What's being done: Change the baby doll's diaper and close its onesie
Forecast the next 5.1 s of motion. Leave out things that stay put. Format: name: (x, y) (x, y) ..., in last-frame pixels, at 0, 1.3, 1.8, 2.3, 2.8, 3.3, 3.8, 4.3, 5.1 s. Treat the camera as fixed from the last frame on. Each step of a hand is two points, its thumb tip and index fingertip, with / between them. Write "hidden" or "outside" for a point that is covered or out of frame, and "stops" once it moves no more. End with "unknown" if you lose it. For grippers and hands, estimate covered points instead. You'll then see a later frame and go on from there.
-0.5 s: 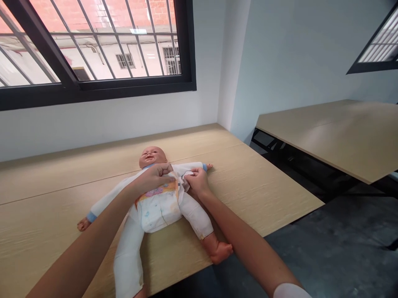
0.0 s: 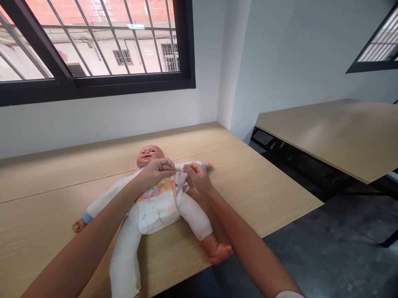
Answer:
left hand: (177, 172)/(175, 171) (178, 187)/(183, 188) (178, 185)/(180, 190) (179, 187)/(182, 189) (158, 192)/(165, 189) (139, 214)/(142, 199) (150, 207)/(161, 200) (158, 204)/(175, 188) (166, 198)/(175, 192)
right hand: (185, 167)/(186, 172) (184, 176)/(190, 182) (183, 178)/(188, 181) (173, 180)/(178, 185) (173, 180)/(169, 182) (176, 176)/(174, 178) (163, 186)/(166, 187) (181, 171)/(181, 176) (170, 177)/(171, 181)

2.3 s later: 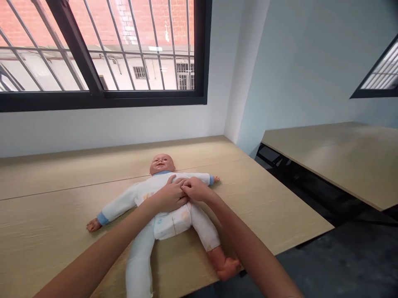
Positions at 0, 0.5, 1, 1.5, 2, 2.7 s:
left hand: (189, 196)/(191, 198) (170, 199)/(176, 196) (152, 219)/(155, 204) (163, 213)/(173, 207) (169, 211)/(185, 197) (177, 205)/(184, 201)
right hand: (184, 188)/(188, 194) (185, 188)/(180, 191) (187, 185)/(185, 187) (174, 194)/(176, 194) (191, 181)/(191, 186) (181, 185)/(182, 190)

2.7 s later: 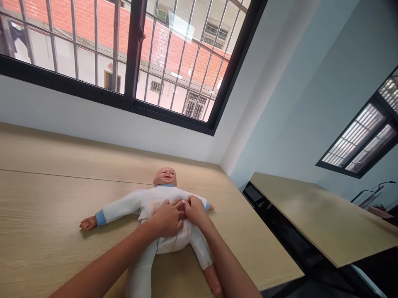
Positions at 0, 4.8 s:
left hand: (181, 220)/(186, 218) (149, 205)/(143, 207)
right hand: (185, 202)/(185, 207) (145, 204)/(146, 203)

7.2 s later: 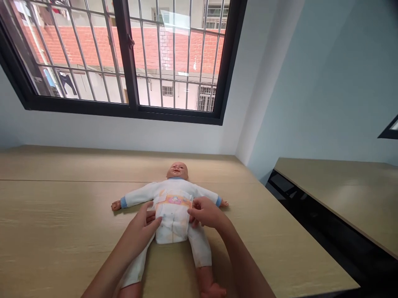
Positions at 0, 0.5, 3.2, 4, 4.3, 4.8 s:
right hand: (189, 212)/(195, 213) (189, 207)/(193, 207) (188, 216)/(182, 210) unknown

